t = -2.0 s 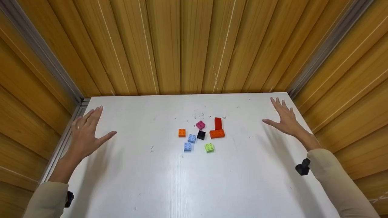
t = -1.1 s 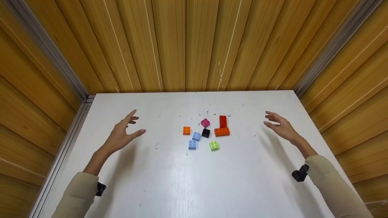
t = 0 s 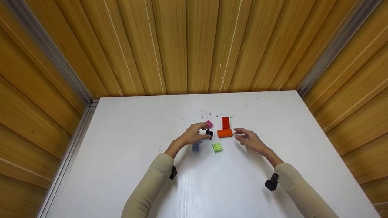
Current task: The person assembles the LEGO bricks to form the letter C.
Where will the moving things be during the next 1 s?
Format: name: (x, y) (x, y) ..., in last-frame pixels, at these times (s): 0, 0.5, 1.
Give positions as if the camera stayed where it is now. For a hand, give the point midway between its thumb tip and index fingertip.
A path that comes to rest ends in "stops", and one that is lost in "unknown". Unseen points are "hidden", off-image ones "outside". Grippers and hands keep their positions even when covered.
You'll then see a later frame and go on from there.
left hand: (214, 133) (226, 134) (225, 136)

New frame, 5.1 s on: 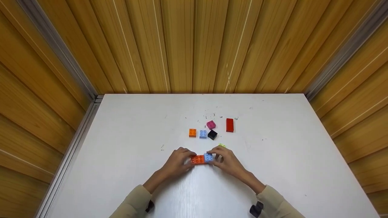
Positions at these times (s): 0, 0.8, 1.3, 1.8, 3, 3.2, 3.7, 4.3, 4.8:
lime green square brick: (222, 146) (222, 146) (222, 146) (222, 146) (221, 148) (214, 146) (191, 145) (191, 151) (193, 155)
left hand: (198, 161) (200, 161) (200, 161) (201, 163) (222, 149) (215, 148) (194, 147) (193, 154) (195, 158)

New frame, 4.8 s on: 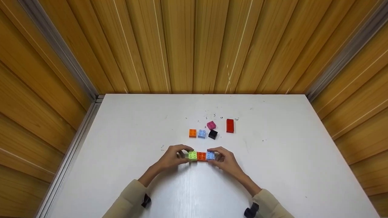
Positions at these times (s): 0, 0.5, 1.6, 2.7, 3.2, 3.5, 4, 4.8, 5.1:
orange square brick: (193, 133) (193, 133) (193, 133) (193, 133) (193, 133) (193, 133) (193, 134) (194, 142) (194, 149)
left hand: (195, 158) (196, 156) (199, 157) (199, 157) (190, 136) (194, 133) (196, 136) (198, 145) (197, 152)

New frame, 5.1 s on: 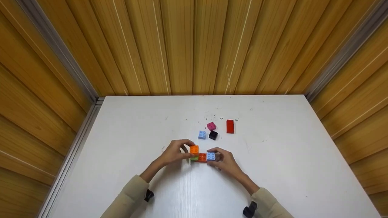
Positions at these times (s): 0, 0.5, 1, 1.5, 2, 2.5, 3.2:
left hand: (198, 153) (196, 156) (197, 155) (198, 156) (199, 157) (205, 128) (214, 128)

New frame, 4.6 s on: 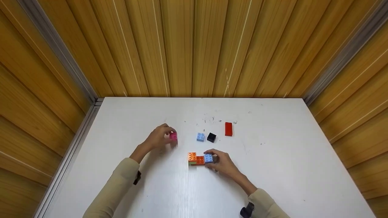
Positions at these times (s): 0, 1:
magenta square brick: (173, 137) (189, 150)
left hand: (179, 139) (195, 154)

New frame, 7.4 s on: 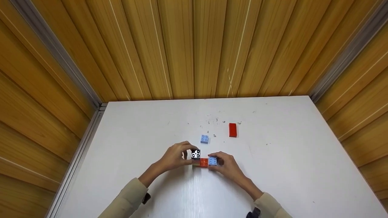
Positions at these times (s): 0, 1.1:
right hand: (212, 164) (233, 133)

